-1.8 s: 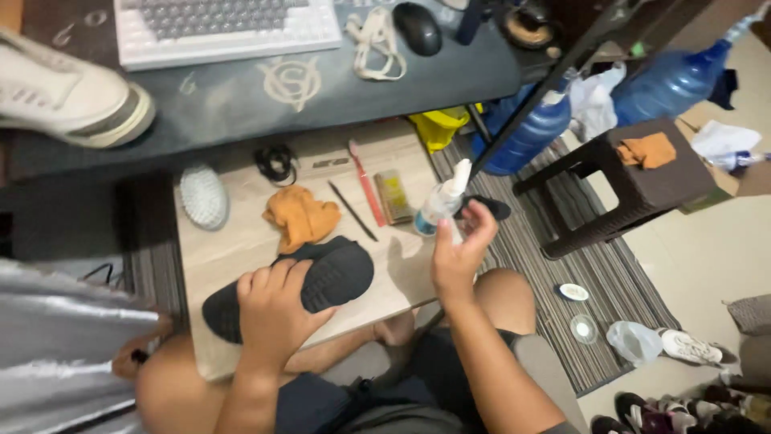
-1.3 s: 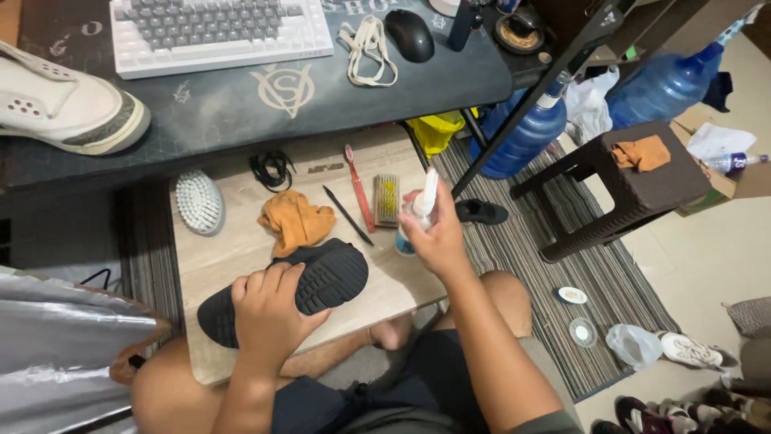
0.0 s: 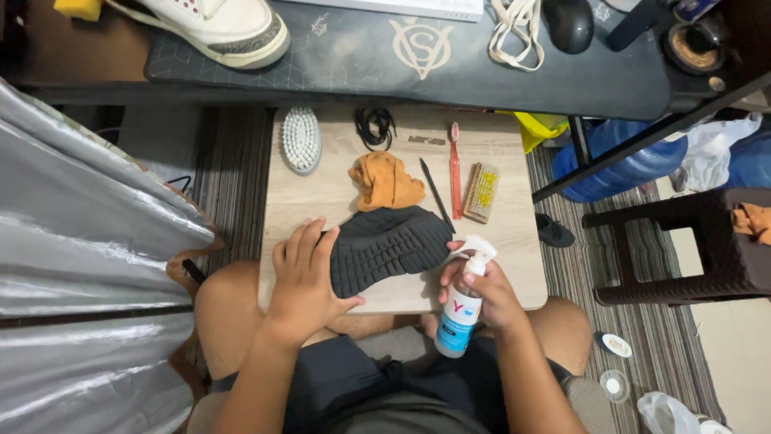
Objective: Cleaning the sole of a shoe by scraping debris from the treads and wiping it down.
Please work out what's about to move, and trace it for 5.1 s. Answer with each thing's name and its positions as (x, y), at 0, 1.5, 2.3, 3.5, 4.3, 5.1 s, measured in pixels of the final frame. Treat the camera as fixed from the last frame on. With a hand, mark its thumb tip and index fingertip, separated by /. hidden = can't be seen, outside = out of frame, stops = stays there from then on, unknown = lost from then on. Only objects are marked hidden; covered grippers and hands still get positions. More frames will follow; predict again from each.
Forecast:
black sneaker: (367, 253) (371, 252) (371, 253) (372, 251) (387, 318) (405, 342)
spray bottle with blue label: (463, 301) (437, 317) (396, 323) (412, 335) (525, 266) (522, 269)
left hand: (358, 302)/(336, 229) (364, 292)/(343, 227) (365, 291)/(344, 224) (366, 294)/(343, 222) (338, 320)/(349, 274) (327, 328)/(349, 308)
right hand: (465, 280)/(448, 246) (425, 312)/(420, 279) (393, 334)/(390, 296) (404, 345)/(405, 303) (523, 268)/(543, 239) (569, 322)/(616, 298)

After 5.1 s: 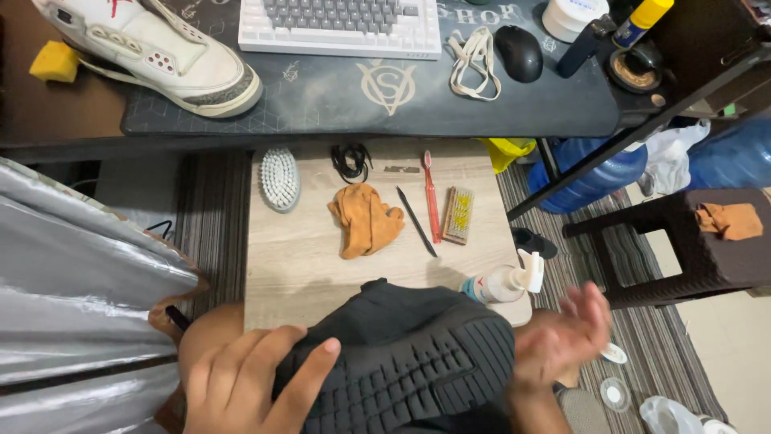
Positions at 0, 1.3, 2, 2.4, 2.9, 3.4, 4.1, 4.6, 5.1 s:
black sneaker: (385, 368) (325, 310) (341, 353) (405, 391) (409, 406) (403, 400) (398, 400) stops
thin black scraping stick: (417, 221) (412, 271) (447, 327) (506, 403) (500, 396) (507, 400) outside outside (481, 432)
left hand: (308, 361)/(328, 339) (339, 350)/(281, 298) (350, 320)/(324, 266) (372, 372)/(366, 322) (379, 412)/(370, 310) (380, 407)/(346, 311) (383, 408)/(343, 311) stops
right hand: (548, 331)/(587, 303) (417, 291)/(402, 270) (436, 312)/(403, 308) (488, 395)/(470, 383) (470, 390)/(461, 378) (477, 397)/(469, 388) (445, 419)/(442, 414) stops

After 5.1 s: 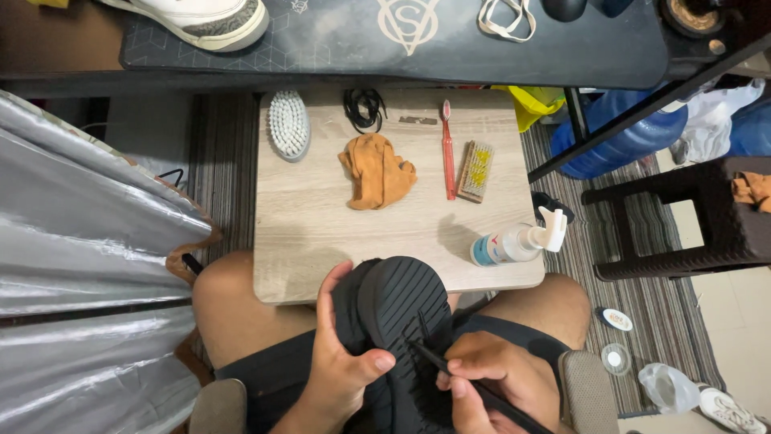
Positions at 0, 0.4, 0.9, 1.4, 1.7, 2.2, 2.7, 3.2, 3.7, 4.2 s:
black sneaker: (400, 356) (394, 354) (397, 361) (401, 362) (406, 367) (412, 370) stops
thin black scraping stick: (484, 391) (438, 394) (469, 402) (492, 400) (534, 399) (548, 374) (542, 351) (540, 359) (538, 370) (537, 391)
left hand: (389, 358)/(348, 265) (392, 361)/(335, 270) (396, 374)/(337, 276) (392, 366)/(350, 278) (399, 377)/(350, 285) (401, 378)/(352, 286) (402, 374)/(358, 285) (392, 363)/(356, 281) stops
right hand: (452, 375)/(449, 366) (426, 396)/(433, 389) (451, 398)/(448, 392) (461, 386)/(465, 373) (479, 373)/(480, 369) (472, 348)/(482, 362) (470, 341)/(479, 355) (470, 339)/(483, 354) (466, 343)/(474, 358) (468, 354)/(471, 366)

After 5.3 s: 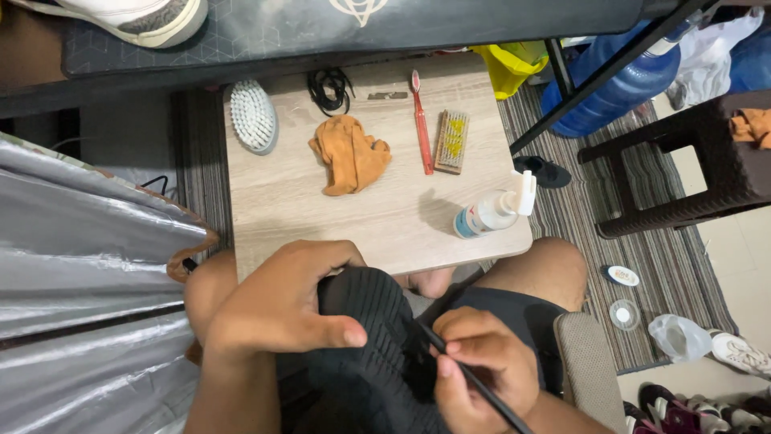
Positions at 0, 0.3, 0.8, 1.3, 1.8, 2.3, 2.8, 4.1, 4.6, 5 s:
black sneaker: (383, 364) (377, 365) (377, 372) (379, 375) (381, 375) (388, 375) (398, 378) (412, 375) (402, 352) (371, 248)
thin black scraping stick: (475, 379) (431, 386) (430, 394) (435, 393) (436, 394) (495, 395) (513, 375) (509, 346) (494, 313) (454, 224)
left hand: (364, 335)/(365, 287) (376, 316)/(398, 286) (378, 311)/(398, 290) (382, 315)/(404, 293) (382, 310)/(403, 290) (386, 317)/(407, 293) (394, 314)/(416, 294) (394, 308)/(419, 291) (371, 267)/(408, 251) (364, 131)/(378, 153)
right hand: (442, 363)/(450, 350) (415, 379)/(426, 376) (407, 379)/(422, 384) (409, 379)/(426, 386) (411, 378)/(422, 379) (438, 361)/(448, 364) (442, 344)/(447, 357) (435, 327)/(453, 339) (435, 288)/(445, 304) (417, 193)/(416, 204)

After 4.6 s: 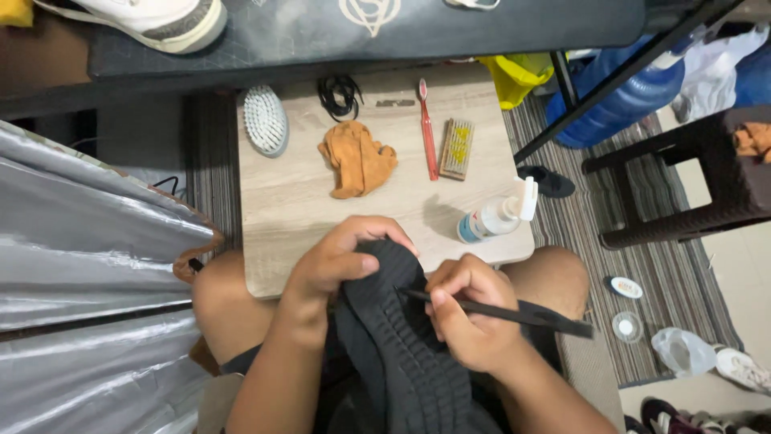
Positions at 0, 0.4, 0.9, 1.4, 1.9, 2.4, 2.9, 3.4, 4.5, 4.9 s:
black sneaker: (404, 347) (375, 249) (364, 227) (356, 218) (356, 224) stops
thin black scraping stick: (494, 311) (457, 227) (433, 208) (425, 205) (420, 196) (421, 187) (424, 187) (429, 184) (412, 209) (405, 227)
left hand: (376, 263)/(411, 251) (372, 134)/(384, 156) (370, 121)/(391, 141) (368, 133)/(386, 145) (377, 147)/(387, 148) (379, 146)/(383, 150) (384, 148)/(385, 152) (386, 151)/(385, 154) (376, 109)/(363, 128) (372, 253)/(339, 186)
right hand: (437, 286)/(446, 301) (421, 195)/(420, 206) (403, 185)/(403, 186) (395, 190)/(390, 188) (386, 178)/(382, 186) (387, 178)/(383, 183) (388, 180)/(385, 186) (395, 179)/(392, 184) (403, 191)/(401, 171) (396, 215)/(407, 182)

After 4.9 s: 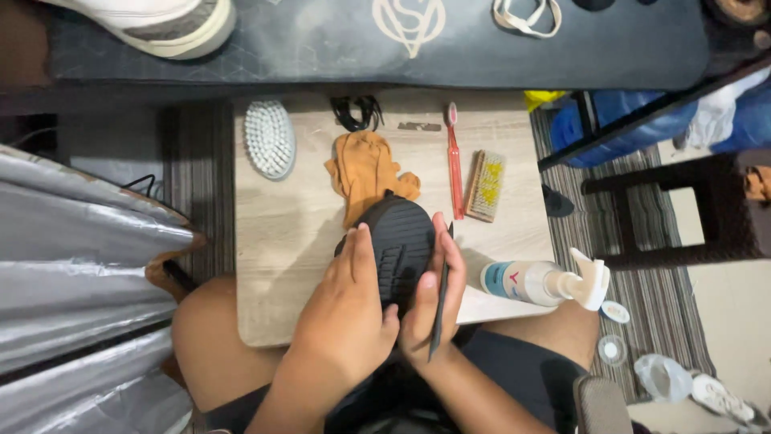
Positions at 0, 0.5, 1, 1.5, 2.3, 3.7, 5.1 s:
black sneaker: (385, 277) (334, 277) stops
thin black scraping stick: (441, 292) (487, 335) (455, 338) (439, 341) (432, 336) (445, 323) (438, 330)
left hand: (393, 308)/(360, 229) (394, 308)/(376, 228) (392, 317)/(386, 244) stops
right hand: (432, 279)/(443, 235) (466, 316)/(450, 284) (425, 311)/(431, 309) (414, 310)/(421, 315) (410, 305)/(415, 305) (417, 297)/(425, 296) (408, 304)/(415, 311)

